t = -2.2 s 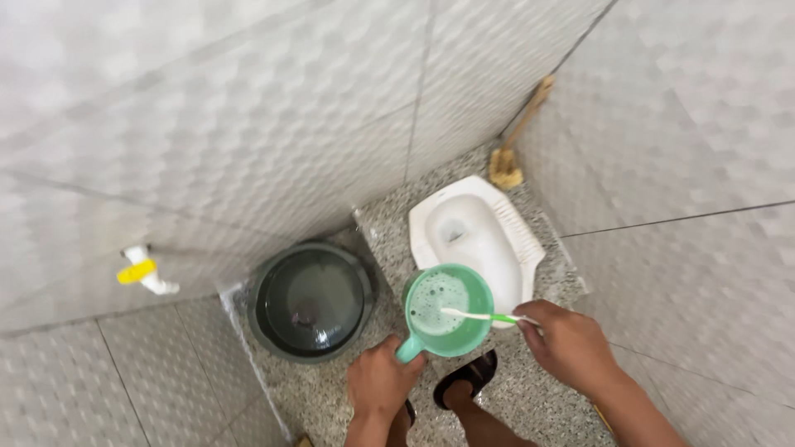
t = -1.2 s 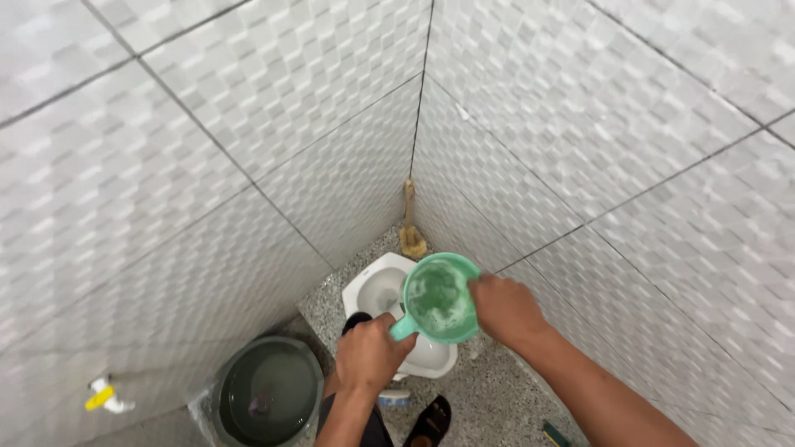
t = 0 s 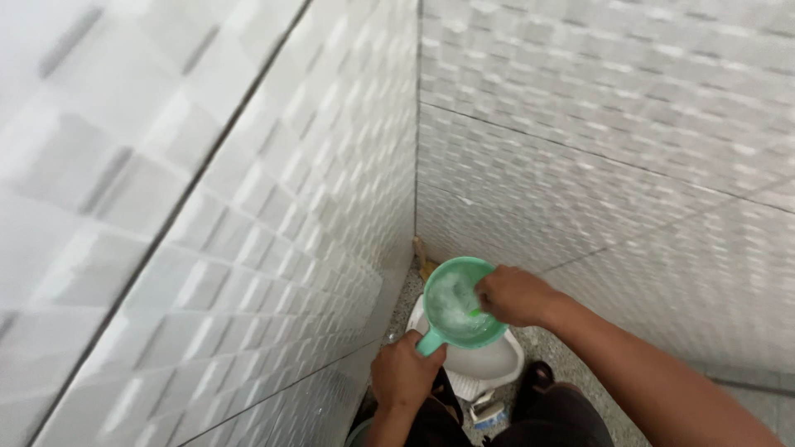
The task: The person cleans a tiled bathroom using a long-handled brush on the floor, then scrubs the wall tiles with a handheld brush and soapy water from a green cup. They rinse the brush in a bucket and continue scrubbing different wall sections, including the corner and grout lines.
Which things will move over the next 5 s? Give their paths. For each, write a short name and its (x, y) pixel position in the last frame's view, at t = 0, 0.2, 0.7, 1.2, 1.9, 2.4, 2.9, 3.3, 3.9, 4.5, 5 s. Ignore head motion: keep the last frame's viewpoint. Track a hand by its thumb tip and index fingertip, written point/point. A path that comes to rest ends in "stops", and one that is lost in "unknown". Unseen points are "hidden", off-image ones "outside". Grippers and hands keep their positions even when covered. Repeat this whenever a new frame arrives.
green plastic dipper cup: (465, 303) (467, 305) (498, 311) (503, 304) (505, 316) (502, 305) (501, 264) (638, 117) hidden hidden hidden
green and white toothbrush: (478, 310) (488, 313) (515, 321) (511, 281) (520, 288) (521, 297) (530, 250) outside hidden hidden hidden
left hand: (444, 349)/(421, 346) (450, 350)/(426, 347) (481, 360)/(457, 352) (496, 355)/(471, 350) (502, 367)/(477, 369) (495, 359)/(469, 359) (475, 317)/(443, 320) (558, 198)/(479, 223) unknown
right hand: (478, 286)/(487, 289) (490, 285)/(495, 286) (519, 297)/(526, 302) (523, 289)/(529, 289) (530, 299)/(535, 300) (538, 296)/(534, 291) (577, 248)/(568, 237) outside unknown

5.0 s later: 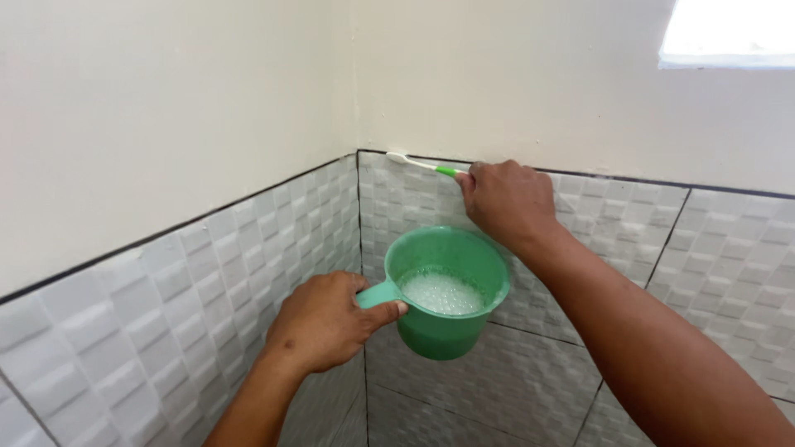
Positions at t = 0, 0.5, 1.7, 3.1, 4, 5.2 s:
green plastic dipper cup: (445, 289) (470, 295) (506, 363) (561, 373) (605, 410) (703, 418)
green and white toothbrush: (439, 169) (531, 182) (534, 362) (719, 245) outside outside
left hand: (405, 310)/(371, 317) (427, 314)/(391, 324) (462, 386)/(424, 390) (505, 389)/(460, 387) (540, 422)/(490, 421) (615, 422)/(555, 412)
right hand: (461, 174)/(480, 187) (559, 195)/(574, 206) (548, 353)/(552, 357) (757, 261)/(778, 265) outside outside

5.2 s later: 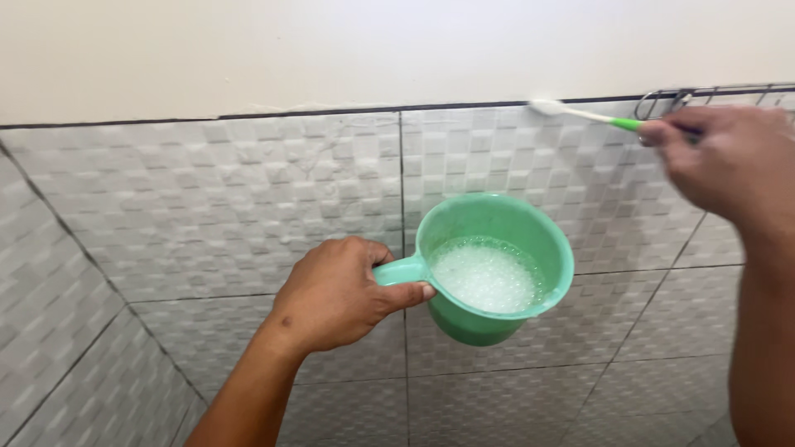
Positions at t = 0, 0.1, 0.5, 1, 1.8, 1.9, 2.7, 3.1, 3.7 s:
green plastic dipper cup: (491, 264) (507, 262) (524, 256) (494, 259) (425, 336) (412, 332) (383, 314) (376, 313) (359, 324)
green and white toothbrush: (616, 122) (640, 121) (652, 99) (720, 95) (448, 351) (441, 316) (413, 137) (395, 121) (249, 115)
left hand: (433, 295)/(387, 308) (446, 291)/(399, 303) (465, 286)/(414, 299) (440, 293)/(395, 307) (402, 385)/(371, 396) (393, 385)/(360, 400) (365, 374)/(332, 402) (357, 374)/(324, 403) (337, 385)/(308, 411)
right hand: (647, 128)/(654, 128) (662, 116)/(673, 121) (683, 103)/(706, 105) (749, 90)/(754, 103) (454, 344)/(464, 338) (461, 304)/(465, 304) (435, 134)/(443, 138) (419, 132)/(432, 137) (271, 118)/(295, 125)

